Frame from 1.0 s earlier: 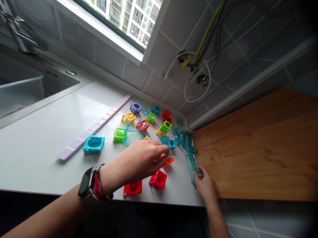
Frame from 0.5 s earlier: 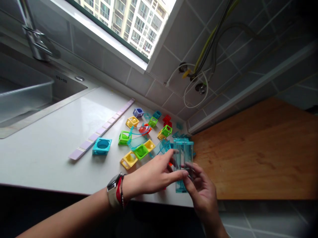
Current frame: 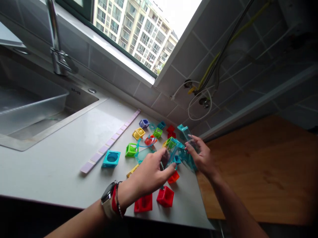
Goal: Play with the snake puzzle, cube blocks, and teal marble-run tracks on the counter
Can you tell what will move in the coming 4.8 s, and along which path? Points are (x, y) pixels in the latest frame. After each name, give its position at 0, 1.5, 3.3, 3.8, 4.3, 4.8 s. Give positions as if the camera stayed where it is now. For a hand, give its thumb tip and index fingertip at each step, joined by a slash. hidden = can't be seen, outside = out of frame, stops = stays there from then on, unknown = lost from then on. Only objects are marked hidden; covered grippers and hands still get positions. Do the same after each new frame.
straight teal track: (172, 157) (171, 146) (143, 130) stops
straight teal track: (187, 138) (155, 125) hidden hidden hidden hidden
curved teal track: (193, 157) (193, 157) (193, 157) (191, 156) (201, 156) (185, 146)
left hand: (175, 164)/(170, 166) (164, 144)/(173, 154) unknown
right hand: (187, 146)/(189, 137) (179, 136)/(176, 135) (198, 155)/(198, 154) (192, 162)/(194, 160) (203, 160)/(205, 156) (196, 171)/(194, 159)

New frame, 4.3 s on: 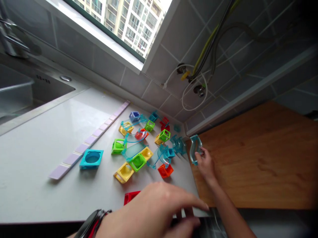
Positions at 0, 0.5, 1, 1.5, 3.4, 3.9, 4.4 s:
curved teal track: (195, 148) (177, 140) (154, 118) (149, 120) stops
curved teal track: hidden (172, 175) (178, 166) (172, 160) (156, 151) stops
left hand: (196, 232)/(209, 220) (179, 173)/(176, 169) (179, 177)/(171, 175) (173, 167)/(169, 165) unknown
right hand: (197, 153)/(199, 148) (189, 167)/(187, 153) (158, 121)/(160, 119) (153, 119)/(156, 115) (186, 138)/(184, 136) (181, 147)/(183, 145) (186, 146)/(187, 148)

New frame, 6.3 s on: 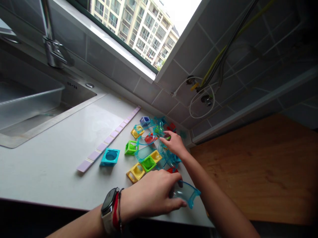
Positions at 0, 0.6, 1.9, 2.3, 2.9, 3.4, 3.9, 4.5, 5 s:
curved teal track: (186, 192) (180, 177) (128, 182) (167, 150) (164, 152) stops
curved teal track: hidden (182, 152) (182, 152) (182, 152) (184, 150) (191, 148) (196, 172) (194, 152) (181, 151)
curved teal track: hidden hidden hidden hidden hidden hidden (198, 171) (193, 141) (164, 106)
left hand: (187, 207)/(179, 192) (179, 188)/(176, 175) (130, 193)/(122, 172) (168, 153)/(163, 146) (171, 225)/(173, 214) (198, 228)/(193, 223) (208, 186)/(201, 171) (192, 149)/(190, 137) (160, 108)/(160, 102)
right hand: (161, 139)/(163, 133) (192, 181)/(184, 170) (188, 189)/(183, 187) (191, 189)/(186, 186) (187, 158)/(191, 153) (195, 158)/(193, 153) (207, 188)/(195, 169) (197, 156)/(197, 152) (183, 155)/(183, 154)

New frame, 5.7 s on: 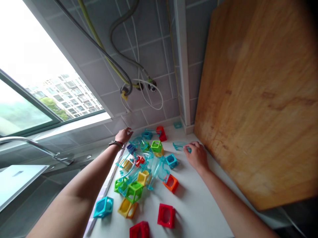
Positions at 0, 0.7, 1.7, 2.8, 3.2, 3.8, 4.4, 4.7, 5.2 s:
lilac snake puzzle: (107, 185) (102, 185) outside (170, 218) (182, 208) (178, 197) (178, 193) (182, 194) (188, 198)
left hand: (132, 134)/(131, 132) (119, 153)/(117, 152) (102, 217)/(110, 196) (170, 198)/(179, 222) (178, 207)/(184, 228) (175, 208)/(178, 199) (173, 205)/(173, 183) (173, 215)/(175, 190) (175, 217)/(177, 190)
right hand: (186, 147)/(186, 147) (187, 148)/(186, 148) (185, 150)/(182, 149) (167, 181)/(182, 205) (171, 188)/(187, 209) (173, 197)/(176, 203) (172, 193)/(181, 209) (172, 202)/(185, 215) (182, 192)/(186, 221)

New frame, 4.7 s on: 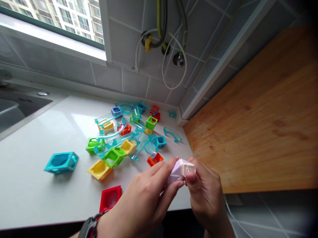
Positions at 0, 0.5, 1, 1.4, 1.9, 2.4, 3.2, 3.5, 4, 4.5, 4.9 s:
lilac snake puzzle: (179, 171) (184, 175) (175, 168) (177, 170) (173, 171) (169, 172) (170, 169) (178, 169) (175, 167) (173, 172) (174, 169)
left hand: (179, 186)/(183, 165) (179, 187)/(186, 166) (178, 178)/(183, 173) (181, 178)/(176, 178) (180, 177)/(168, 179) (170, 179)/(162, 180) (172, 179)/(176, 174) (179, 189)/(181, 160) (179, 173)/(181, 178) (180, 178)/(174, 181) (178, 176)/(179, 168)
right hand: (189, 174)/(187, 187) (194, 168)/(185, 192) (183, 171)/(173, 172) (192, 162)/(186, 171) (180, 164)/(179, 168) (175, 173)/(178, 173) (177, 172)/(178, 175) (185, 167)/(187, 182) (183, 162)/(180, 170) (177, 165)/(175, 171) (178, 170)/(176, 160)

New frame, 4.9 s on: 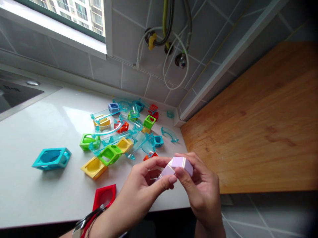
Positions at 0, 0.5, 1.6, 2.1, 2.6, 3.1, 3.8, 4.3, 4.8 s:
lilac snake puzzle: (173, 169) (162, 183) (170, 171) (153, 185) (167, 168) (172, 166) stops
left hand: (177, 177)/(177, 168) (172, 171)/(171, 164) (180, 178)/(176, 166) (163, 158)/(168, 174) (172, 169)/(179, 182) (173, 170)/(178, 184) (173, 170)/(175, 186) (172, 169)/(174, 187) (173, 171)/(171, 191)
right hand: (177, 170)/(175, 160) (182, 170)/(175, 154) (186, 161)/(178, 152) (172, 174)/(168, 158) (182, 175)/(181, 154) (193, 173)/(188, 151) (192, 171)/(187, 155) (193, 168)/(189, 155) (193, 174)/(189, 157)

